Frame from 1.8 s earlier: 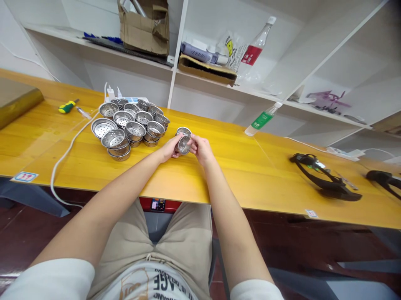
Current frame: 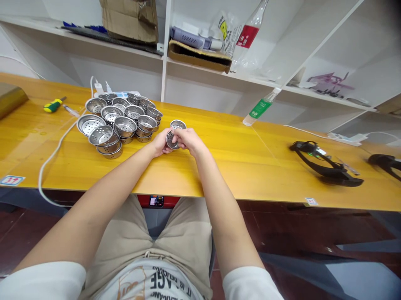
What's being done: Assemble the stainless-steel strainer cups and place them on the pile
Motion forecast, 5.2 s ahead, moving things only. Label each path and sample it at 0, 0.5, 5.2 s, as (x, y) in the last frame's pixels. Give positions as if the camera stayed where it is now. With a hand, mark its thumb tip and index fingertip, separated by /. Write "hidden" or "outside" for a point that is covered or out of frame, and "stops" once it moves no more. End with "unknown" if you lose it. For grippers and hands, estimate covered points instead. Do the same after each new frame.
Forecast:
right hand: (171, 131)/(175, 138) (170, 130)/(175, 139) (156, 212)/(158, 206)

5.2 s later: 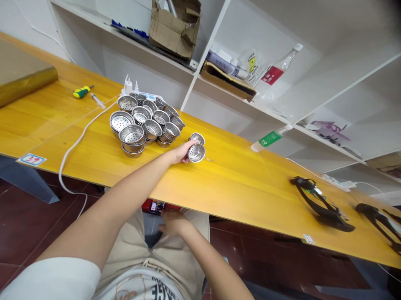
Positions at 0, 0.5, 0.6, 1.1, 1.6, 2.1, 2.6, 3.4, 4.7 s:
perforated steel strainer cup: (196, 152) (197, 148) (198, 150) (202, 149) (218, 147) stops
perforated steel strainer cup: (197, 138) (197, 138) (197, 138) (197, 138) (197, 138) (197, 138) (207, 140) (201, 146) (199, 146)
left hand: (198, 139)/(194, 151) (199, 134)/(199, 149) (199, 135)/(199, 149) (197, 133)/(201, 148) (195, 148)/(197, 143) (194, 147)/(196, 147) (198, 150)/(202, 146) (198, 153)/(204, 136) (196, 154)/(200, 136)
right hand: (160, 217)/(161, 211) (207, 138)/(210, 142) (199, 142)/(203, 144) (200, 145)/(203, 145) (221, 149)/(222, 150) (223, 144)/(221, 147) (208, 145)/(210, 147) (205, 144)/(205, 151) (205, 158)/(204, 160)

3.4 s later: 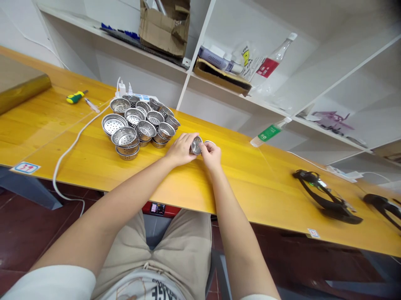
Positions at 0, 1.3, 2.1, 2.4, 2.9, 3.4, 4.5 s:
right hand: (201, 143)/(201, 150) (202, 157)/(202, 159) (203, 155)/(204, 156) (208, 145)/(211, 149) (213, 133)/(216, 150) (218, 132)/(218, 151) (216, 131)/(216, 150)

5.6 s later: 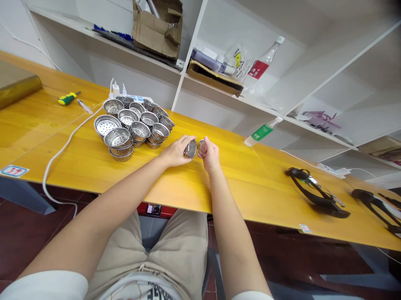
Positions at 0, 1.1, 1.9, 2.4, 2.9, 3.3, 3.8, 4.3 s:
perforated steel strainer cup: (190, 149) (190, 147) (183, 148) (182, 149) (183, 149) (183, 149) (182, 149) (197, 139)
left hand: (190, 158)/(197, 139) (197, 158)/(195, 142) (182, 131)/(188, 142) (182, 134)/(187, 143) (185, 134)/(189, 143) (184, 134)/(191, 142) (184, 134)/(191, 143) (180, 129)/(190, 140)
right hand: (205, 136)/(208, 151) (195, 138)/(202, 154) (190, 135)/(194, 153) (186, 138)/(192, 154) (187, 138)/(186, 155) (191, 141)/(196, 146) (187, 145)/(194, 149) (204, 137)/(209, 143)

